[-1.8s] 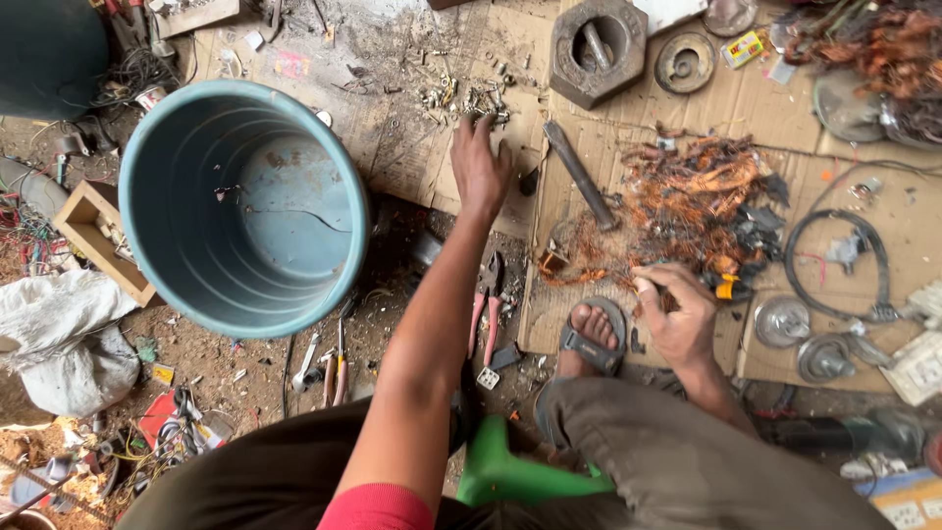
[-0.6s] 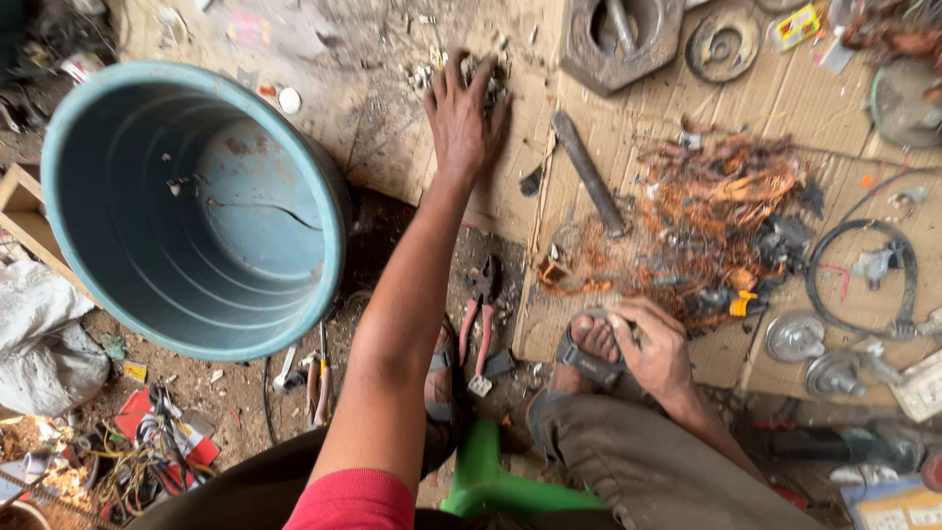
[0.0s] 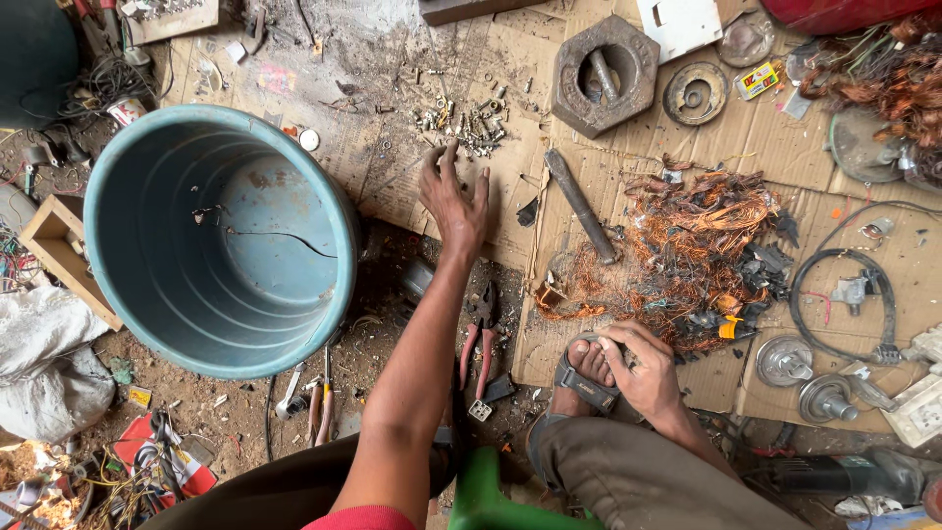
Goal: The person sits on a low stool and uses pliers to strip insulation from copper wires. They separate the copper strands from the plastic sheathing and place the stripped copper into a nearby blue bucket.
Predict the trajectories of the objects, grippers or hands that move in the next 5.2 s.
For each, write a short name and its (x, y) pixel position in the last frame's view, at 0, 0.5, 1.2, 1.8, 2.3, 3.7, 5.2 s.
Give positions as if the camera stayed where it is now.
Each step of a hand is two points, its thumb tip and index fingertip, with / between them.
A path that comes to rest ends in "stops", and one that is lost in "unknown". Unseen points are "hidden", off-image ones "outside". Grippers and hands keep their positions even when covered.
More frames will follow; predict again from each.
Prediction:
small copper coil on white plastic bobbin: (549, 296) (549, 296) (549, 296) (549, 296) (549, 296) (615, 311) (625, 332)
left hand: (485, 176)/(453, 140) (483, 180)/(451, 143) (543, 171)/(556, 136) (473, 169)/(450, 139) (541, 248)/(525, 221) (634, 329)/(620, 313) (638, 339)/(624, 334)
right hand: (607, 341)/(604, 330) (606, 344)/(602, 334) (606, 342)/(604, 329) (614, 340)/(614, 329) (719, 315)/(723, 301) (647, 318)/(644, 313) (640, 332)/(637, 323)

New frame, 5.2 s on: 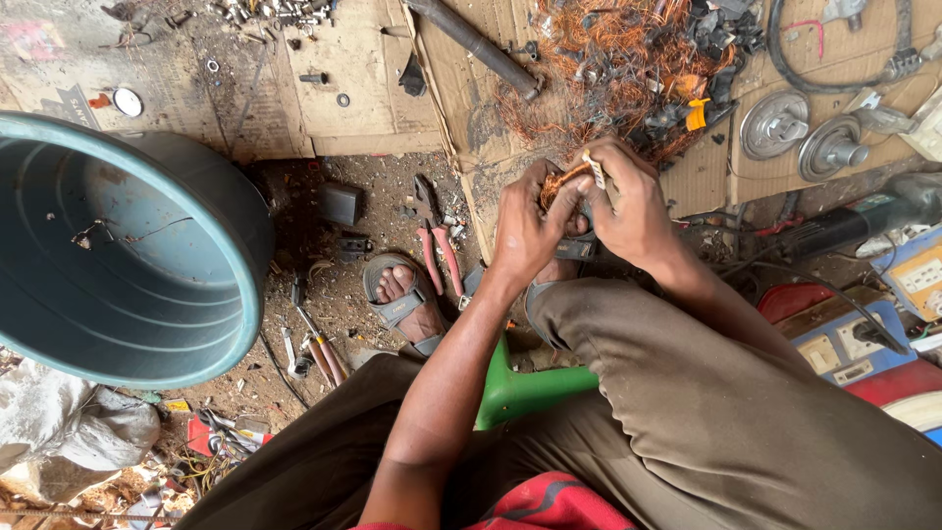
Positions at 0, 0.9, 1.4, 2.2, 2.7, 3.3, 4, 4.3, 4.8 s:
pink-handled pliers: (434, 236) (434, 236) (434, 236) (434, 236) (434, 236) (434, 236) (434, 236) (434, 236) (533, 245)
small copper coil on white plastic bobbin: (567, 180) (560, 178) (566, 177) (596, 185) (628, 193) (560, 160) (500, 73) (526, 116) (516, 79)
left hand: (582, 183)/(568, 182) (577, 185)/(567, 165) (577, 183)/(573, 169) (605, 193)/(610, 177) (624, 215)/(623, 189) (573, 164)/(559, 144) (485, 78)/(482, 59) (529, 119)/(524, 99) (517, 88)/(521, 67)
right hand: (584, 173)/(578, 163) (581, 187)/(587, 166) (591, 171)/(592, 157) (639, 161)/(635, 159) (654, 164)/(650, 164) (607, 189)/(608, 171) (518, 247)/(512, 228) (505, 235)/(500, 207) (554, 276)/(527, 226)

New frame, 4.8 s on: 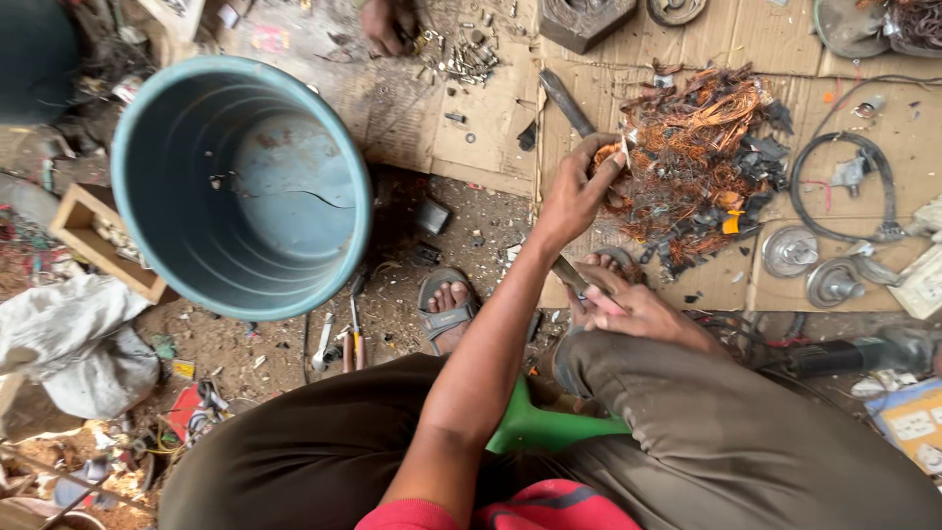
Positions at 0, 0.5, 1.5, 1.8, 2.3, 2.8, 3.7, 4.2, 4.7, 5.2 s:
pink-handled pliers: (589, 289) (686, 250) (678, 249) (670, 256) (662, 267) (685, 255) (686, 250) (728, 232) (712, 244) (701, 234)
small copper coil on white plastic bobbin: (614, 156) (629, 175) (629, 197) (635, 203) (632, 214) (617, 234) (626, 209) (669, 182) (635, 185) (633, 204)
left hand: (618, 159)/(619, 149) (637, 179)/(629, 167) (623, 190)/(627, 182) (621, 192)/(633, 190) (620, 166)/(633, 200) (608, 190)/(621, 209) (626, 209)/(629, 196) (620, 198)/(611, 153) (623, 191)/(632, 182) (613, 182)/(629, 204)
right hand: (600, 321)/(582, 277) (700, 326)/(682, 316) (680, 284)/(684, 297) (690, 295)/(684, 316) (704, 291)/(679, 310) (703, 282)/(695, 260) (698, 288)/(690, 259) (724, 280)/(725, 273) (716, 280)/(715, 258) (733, 254)/(718, 236)

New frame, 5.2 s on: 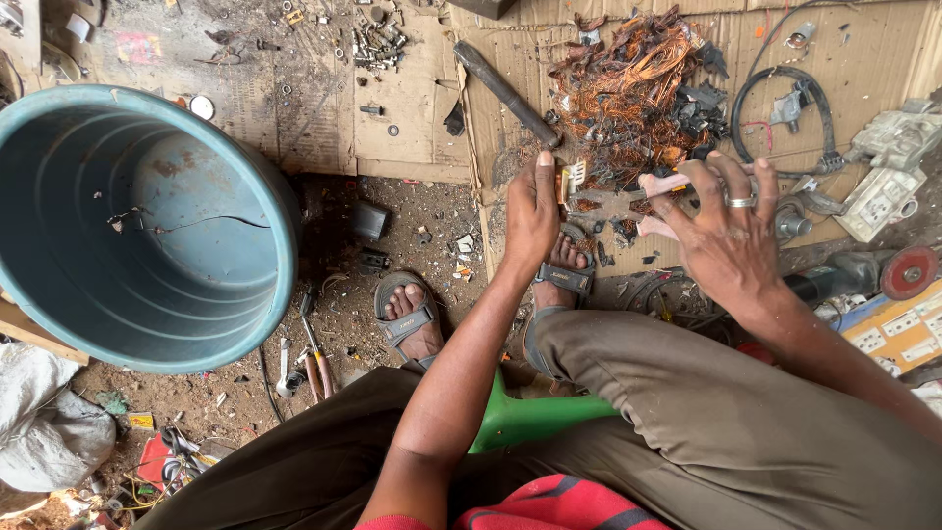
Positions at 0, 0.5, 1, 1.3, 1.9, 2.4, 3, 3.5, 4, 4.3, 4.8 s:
pink-handled pliers: (642, 203) (634, 215) (615, 249) (610, 255) (649, 223) (669, 217) (620, 194) (615, 221) (613, 217) (605, 241) (604, 234)
small copper coil on white plastic bobbin: (570, 178) (572, 190) (570, 188) (568, 191) (580, 200) (552, 182) (555, 180) (545, 192) (551, 180) stops
left hand: (546, 159)/(566, 179) (544, 163)/(558, 204) (543, 174)/(557, 197) (542, 173)/(551, 203) (583, 199)/(582, 178) (554, 202)/(549, 167) (559, 198)/(541, 155) (543, 183)/(539, 170) (528, 163)/(544, 176) (528, 166)/(540, 183) (530, 158)/(548, 180)
right hand: (675, 217)/(657, 200) (662, 236)/(655, 212) (625, 287)/(628, 276) (623, 297)/(632, 298) (676, 259)/(656, 235) (668, 245)/(657, 217) (624, 230)/(626, 206) (635, 246)/(625, 232) (626, 239)/(619, 213) (609, 268)/(615, 279) (615, 265)/(595, 251)

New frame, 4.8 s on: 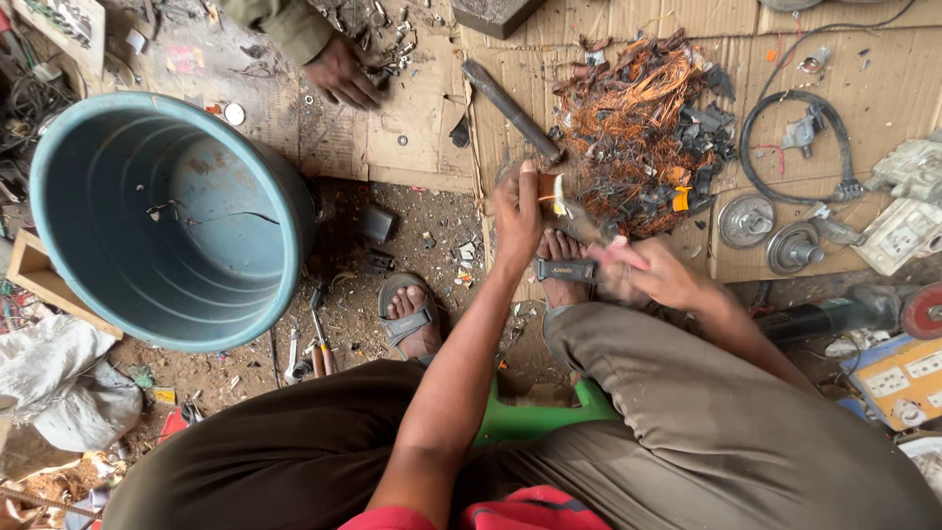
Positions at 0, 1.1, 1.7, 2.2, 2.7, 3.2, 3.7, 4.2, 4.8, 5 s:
pink-handled pliers: (603, 243) (632, 227) (629, 234) (610, 247) (595, 252) (596, 259) (605, 259) (604, 246) stops
small copper coil on white plastic bobbin: (551, 194) (562, 195) (566, 199) (557, 225) (539, 217) (543, 218) (556, 225) (548, 197) (546, 192) (552, 196)
left hand: (529, 168)/(549, 189) (558, 201)/(562, 175) (561, 195)/(563, 172) (556, 188)/(568, 183) (520, 178)/(532, 210) (517, 182)/(540, 202) (551, 190)/(566, 189) (516, 171)/(539, 182) (523, 164)/(542, 197) (533, 170)/(539, 197)
right hand: (613, 274)/(595, 260) (647, 262)/(640, 239) (638, 269)/(627, 252) (624, 281)/(628, 289) (606, 276)/(604, 260) (605, 290)/(611, 300) (630, 279)/(622, 295) (615, 284)/(593, 255) (609, 266)/(609, 244) (610, 264)/(621, 256)

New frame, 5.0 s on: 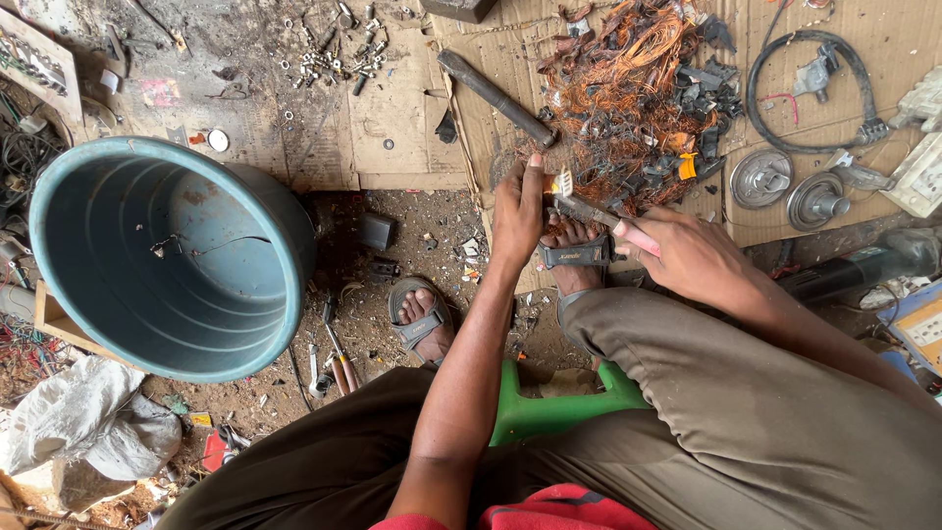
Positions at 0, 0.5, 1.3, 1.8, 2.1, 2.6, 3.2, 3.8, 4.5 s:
pink-handled pliers: (615, 225) (614, 232) (600, 228) (609, 234) (612, 209) (620, 195) (608, 220) (614, 204) (602, 224)
small copper coil on white plastic bobbin: (556, 184) (550, 196) (540, 202) (531, 195) (533, 194) (543, 194) (540, 194) (545, 197) (545, 204)
left hand: (532, 160)/(544, 185) (518, 175)/(542, 183) (525, 180)/(536, 203) (508, 181)/(530, 184) (513, 176)/(537, 182) (528, 166)/(542, 183) (525, 175)/(539, 185) (533, 173)/(540, 189) (538, 182)/(538, 203)
right hand: (625, 250)/(637, 239) (616, 260)/(620, 258) (619, 259)/(622, 250) (623, 268)/(632, 279) (641, 242)/(625, 219) (668, 209)/(642, 179) (624, 244)/(624, 236) (665, 220)/(650, 198) (619, 245)/(632, 246)

